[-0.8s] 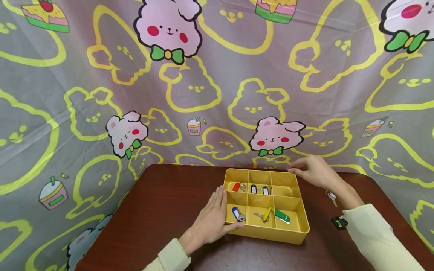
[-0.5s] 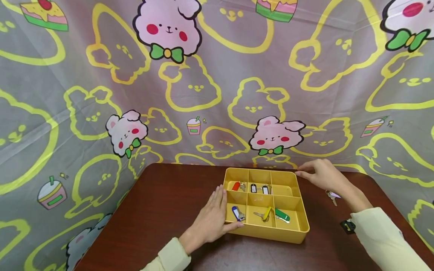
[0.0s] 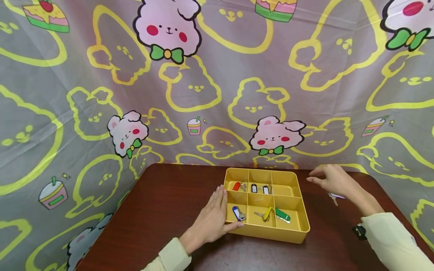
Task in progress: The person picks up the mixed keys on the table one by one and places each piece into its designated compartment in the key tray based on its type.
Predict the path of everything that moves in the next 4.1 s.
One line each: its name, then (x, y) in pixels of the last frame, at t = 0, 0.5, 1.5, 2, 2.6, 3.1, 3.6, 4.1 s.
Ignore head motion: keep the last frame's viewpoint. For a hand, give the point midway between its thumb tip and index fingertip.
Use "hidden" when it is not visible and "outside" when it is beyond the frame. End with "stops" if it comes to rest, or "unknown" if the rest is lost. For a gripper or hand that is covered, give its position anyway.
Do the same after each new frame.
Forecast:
right hand: (309, 180) (316, 185) (324, 188) (328, 189) (328, 192) (330, 193) stops

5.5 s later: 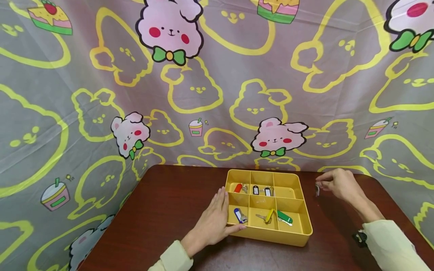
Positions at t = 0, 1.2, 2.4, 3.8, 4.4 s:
key with pale purple tag: (317, 189) (305, 179) (298, 175) (283, 175) (282, 178)
right hand: (319, 184) (309, 173) (301, 166) (285, 167) (284, 170)

